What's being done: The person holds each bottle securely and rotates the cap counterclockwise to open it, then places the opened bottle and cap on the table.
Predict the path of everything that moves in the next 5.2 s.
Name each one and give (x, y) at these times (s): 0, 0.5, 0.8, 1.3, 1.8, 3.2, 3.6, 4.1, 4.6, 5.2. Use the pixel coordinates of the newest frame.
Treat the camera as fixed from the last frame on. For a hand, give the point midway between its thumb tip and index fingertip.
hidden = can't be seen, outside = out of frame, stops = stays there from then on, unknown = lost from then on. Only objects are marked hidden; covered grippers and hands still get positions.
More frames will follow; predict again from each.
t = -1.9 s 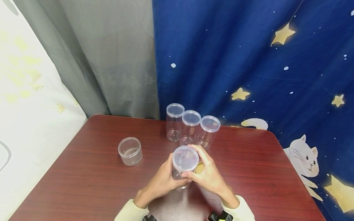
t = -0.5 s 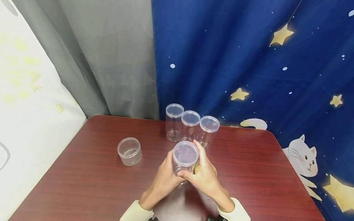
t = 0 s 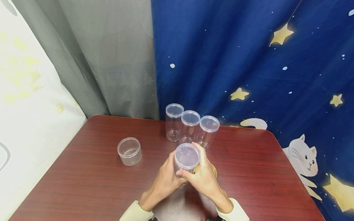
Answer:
tall clear plastic jar: (185, 168) (184, 171) (184, 175) (183, 179) (183, 182) (183, 167) (183, 170) (182, 175) (182, 180) (181, 182)
clear plastic lid: (187, 156) (187, 159) (186, 162) (185, 166) (185, 168) (185, 155) (186, 158) (185, 161) (184, 166) (184, 169)
left hand: (182, 164) (184, 167) (184, 171) (183, 173) (184, 178) (180, 164) (182, 167) (182, 170) (182, 174) (182, 177)
right hand: (181, 157) (180, 160) (179, 163) (179, 168) (179, 169) (180, 158) (179, 159) (178, 162) (177, 168) (179, 168)

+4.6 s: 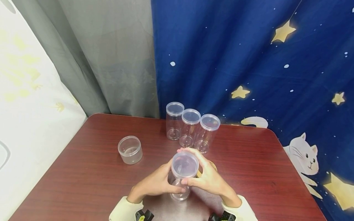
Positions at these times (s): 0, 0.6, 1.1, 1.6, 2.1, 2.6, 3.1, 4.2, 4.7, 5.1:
tall clear plastic jar: (182, 179) (181, 180) (179, 165) (181, 163) (184, 166) (184, 170) (183, 174) (178, 170) (170, 153) (162, 142)
clear plastic lid: (185, 165) (184, 168) (180, 151) (183, 152) (186, 155) (186, 157) (185, 161) (195, 154) (201, 150) (208, 149)
left hand: (182, 172) (182, 176) (178, 160) (178, 160) (181, 164) (183, 168) (183, 169) (180, 167) (169, 151) (160, 140)
right hand: (178, 166) (180, 167) (183, 155) (181, 156) (181, 157) (180, 159) (179, 162) (191, 156) (197, 150) (203, 148)

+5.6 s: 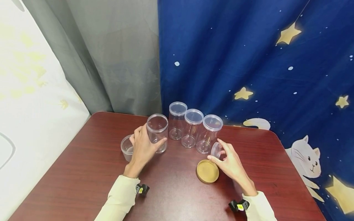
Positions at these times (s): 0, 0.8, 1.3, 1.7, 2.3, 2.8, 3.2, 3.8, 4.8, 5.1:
left hand: (155, 131) (152, 132) (149, 131) (154, 129) (173, 137) (173, 133) (171, 129) (171, 122) (171, 123) (173, 126)
right hand: (211, 149) (216, 154) (215, 154) stops

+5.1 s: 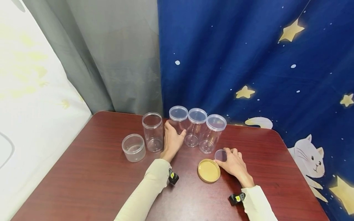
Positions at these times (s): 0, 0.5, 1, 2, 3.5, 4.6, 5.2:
tall clear plastic jar: (178, 126) (178, 133) (178, 142) (175, 146) (193, 161) (192, 173) (192, 188)
clear plastic lid: (179, 113) (179, 120) (179, 129) (176, 132) (196, 150) (194, 159) (195, 174)
left hand: (174, 126) (173, 131) (174, 140) (171, 143) (191, 159) (192, 169) (194, 187)
right hand: (216, 156) (217, 156) (218, 155) (212, 150) (190, 150) (184, 162) (186, 178)

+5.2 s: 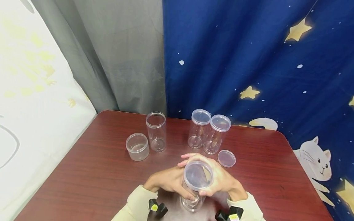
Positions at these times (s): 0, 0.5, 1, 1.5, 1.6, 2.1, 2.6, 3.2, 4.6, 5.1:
tall clear plastic jar: (195, 188) (197, 170) (198, 162) (198, 161) (198, 162) (196, 164) (194, 161) (195, 160) (195, 161) (192, 158)
clear plastic lid: (198, 174) (205, 156) (201, 153) (201, 153) (202, 154) (199, 156) (198, 152) (198, 151) (198, 153) (195, 149)
left hand: (197, 187) (195, 167) (197, 158) (194, 157) (195, 159) (195, 161) (193, 159) (193, 156) (194, 159) (192, 155)
right hand: (189, 178) (194, 156) (192, 152) (192, 152) (192, 151) (189, 154) (191, 151) stops

